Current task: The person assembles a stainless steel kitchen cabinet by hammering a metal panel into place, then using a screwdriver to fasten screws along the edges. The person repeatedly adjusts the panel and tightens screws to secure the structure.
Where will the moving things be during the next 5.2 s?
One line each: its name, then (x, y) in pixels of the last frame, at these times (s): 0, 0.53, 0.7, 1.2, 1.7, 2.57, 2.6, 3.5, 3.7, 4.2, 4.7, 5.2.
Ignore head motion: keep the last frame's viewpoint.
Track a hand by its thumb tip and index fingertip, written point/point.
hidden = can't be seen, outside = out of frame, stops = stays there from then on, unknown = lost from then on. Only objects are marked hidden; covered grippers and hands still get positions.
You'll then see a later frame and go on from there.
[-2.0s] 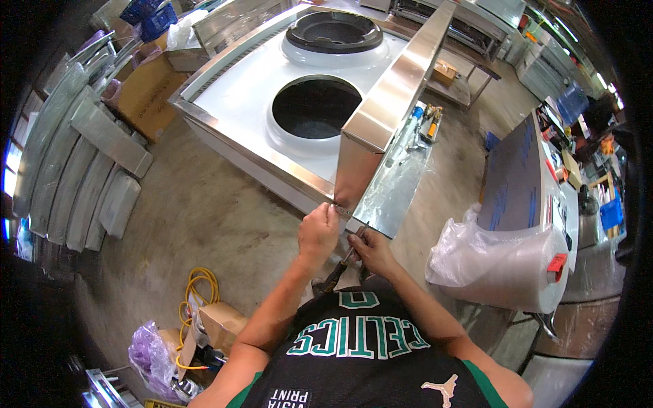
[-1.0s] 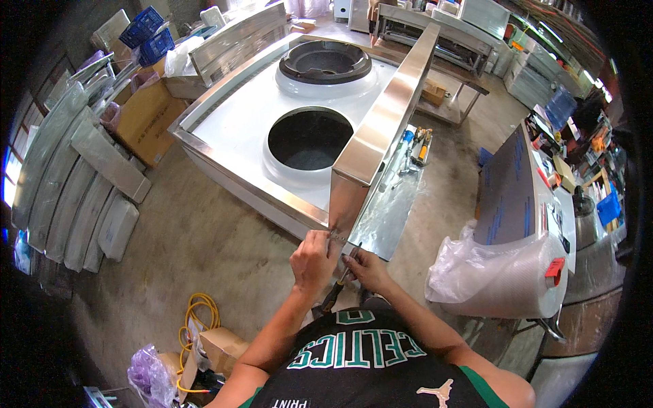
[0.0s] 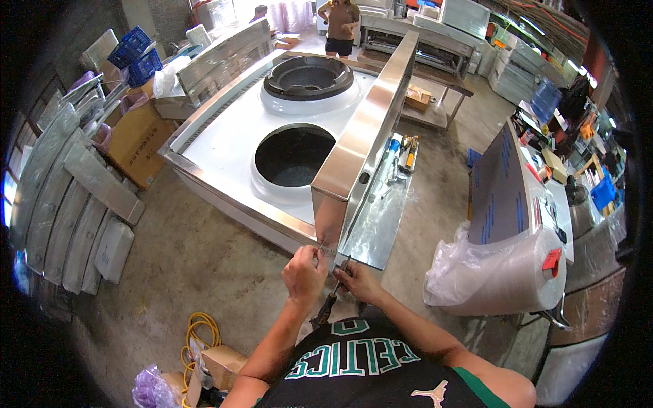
black and yellow screwdriver: (333, 297) (332, 300) (330, 300) (320, 292) (306, 304) (307, 305) (307, 305) (305, 298) stops
left hand: (319, 252)/(314, 253) (301, 208)/(295, 208) (299, 216)/(294, 214) (323, 295)/(317, 287) (308, 323)/(298, 307) (308, 325)/(299, 307) (308, 325)/(299, 307) (302, 323)/(291, 310) (292, 314)/(307, 314) (291, 317)/(302, 316) (289, 321)/(290, 314) (294, 321)/(294, 316)
right hand: (334, 271)/(339, 277) (337, 270)/(340, 279) (335, 270)/(337, 278) (324, 270)/(324, 280) (319, 264)/(313, 274) (324, 266)/(316, 274) (324, 266)/(316, 274) (325, 258)/(318, 263) (326, 256)/(318, 261) (324, 257)/(316, 261) stops

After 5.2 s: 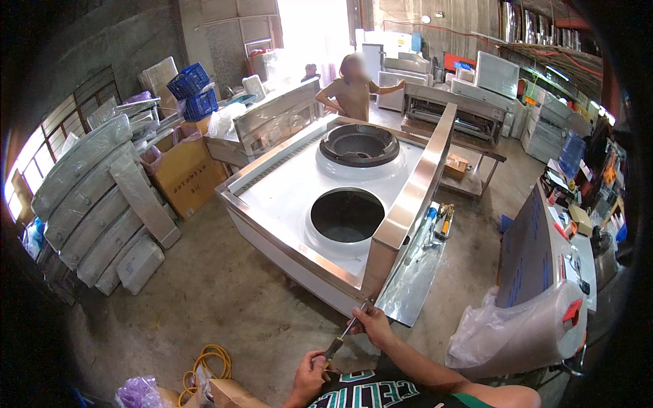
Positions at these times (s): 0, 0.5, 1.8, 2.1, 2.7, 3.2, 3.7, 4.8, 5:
left hand: (324, 359)/(324, 355) (328, 359)/(320, 350) (327, 356)/(335, 354) (334, 359)/(326, 345) (334, 359)/(329, 349) (339, 359)/(335, 353) (337, 355)/(336, 353) (332, 348)/(340, 348) (335, 334)/(338, 332)

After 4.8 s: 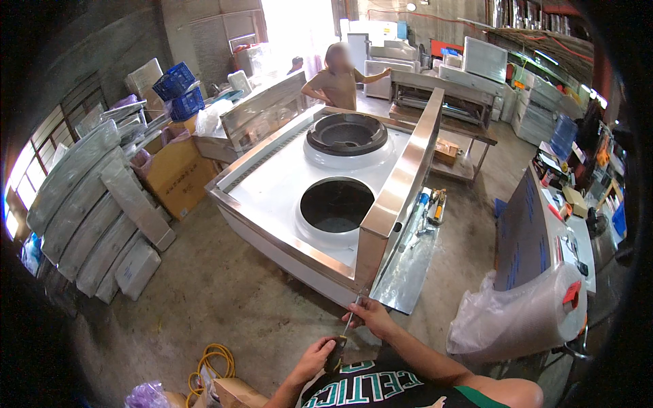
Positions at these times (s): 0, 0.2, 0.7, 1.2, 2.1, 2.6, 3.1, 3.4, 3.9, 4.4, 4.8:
black and yellow screwdriver: (342, 339) (341, 338) (359, 339) (365, 334) (362, 328) (372, 329) (353, 331) (340, 338) (341, 334) stops
left hand: (331, 341)/(338, 339) (333, 326)/(336, 324) (361, 295)/(355, 289) (356, 291)/(355, 295) (357, 293)/(359, 299) (335, 269)/(331, 272) (340, 313)/(335, 305) (338, 354)/(333, 341) (340, 350)/(333, 336) (337, 346)/(329, 335) (335, 349)/(336, 337)
right hand: (351, 305)/(347, 306) (349, 306)/(350, 306) (361, 312)/(367, 318) (369, 311)/(375, 314) (368, 302)/(373, 308) (378, 303)/(382, 310) (370, 303)/(365, 310) (358, 301)/(350, 309) (362, 297)/(353, 304) stops

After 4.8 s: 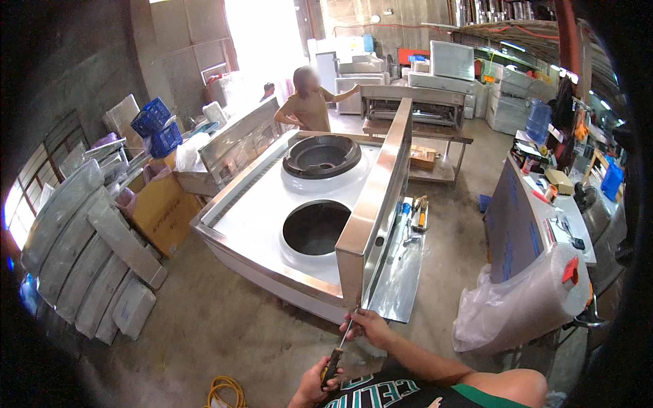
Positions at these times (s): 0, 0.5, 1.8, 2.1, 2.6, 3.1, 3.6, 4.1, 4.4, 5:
left hand: (335, 366)/(335, 355) (319, 368)/(332, 366) (329, 376)/(319, 364) (325, 371)/(330, 366) (329, 373)/(336, 370) (328, 372)/(332, 365) (329, 373)/(329, 365) (334, 371)/(329, 364) (334, 370)/(329, 361) (329, 366)/(328, 360)

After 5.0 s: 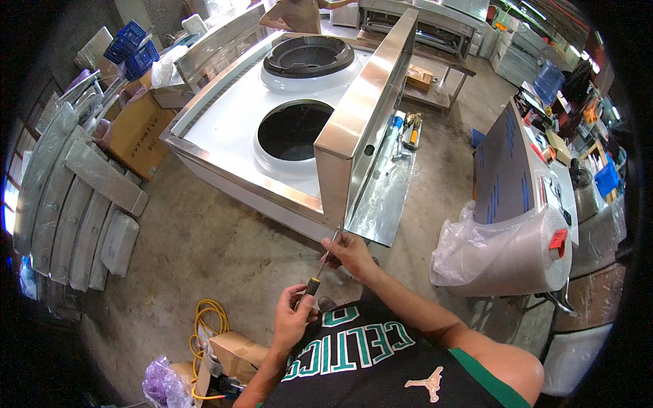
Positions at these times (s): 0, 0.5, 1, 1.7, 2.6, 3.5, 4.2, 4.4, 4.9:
black and yellow screwdriver: (314, 279) (313, 280) (324, 283) (352, 279) (405, 162) (397, 142) (397, 145) (397, 140) (396, 140)
left hand: (306, 295)/(306, 288) (307, 293)/(309, 291) (315, 269)/(316, 264) (336, 227)/(336, 235) (340, 233)/(331, 235) (341, 234)/(332, 233) (339, 239)/(331, 237) (340, 235)/(331, 234) (332, 233)/(335, 239)
right hand: (327, 240)/(324, 246) (329, 238)/(328, 243) (326, 241)/(334, 246) (353, 246)/(360, 248) (394, 87)/(384, 108) (377, 80)/(382, 97) (378, 86)/(383, 104) (379, 81)/(385, 99) (379, 79)/(384, 98)

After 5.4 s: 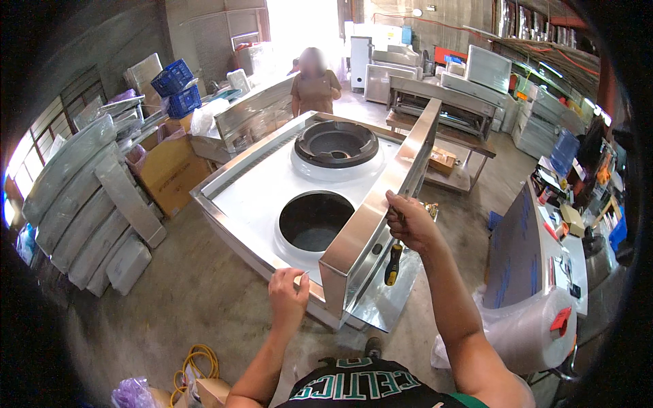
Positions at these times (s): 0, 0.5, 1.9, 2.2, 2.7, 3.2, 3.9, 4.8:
black and yellow screwdriver: (397, 248) (399, 248) (391, 244) (389, 244) (392, 242) (409, 263) (412, 361) (504, 291)
long stainless steel backsplash panel: (383, 209) (385, 210) (386, 194) (384, 196) (384, 196) (391, 204) (388, 207) (430, 186)
left hand: (305, 277)/(301, 275) (321, 267)/(319, 261) (345, 289)/(314, 266) (344, 286)/(312, 271) (344, 290)/(306, 271) (360, 293)/(333, 274) (360, 292)/(333, 272) (376, 265)/(330, 258)
right hand: (390, 191)/(394, 208) (392, 191)/(395, 209) (382, 192)/(385, 208) (378, 193)/(381, 208) (381, 192)/(385, 208) (409, 209)/(400, 220) (430, 321)/(421, 329) (506, 268)/(501, 274)

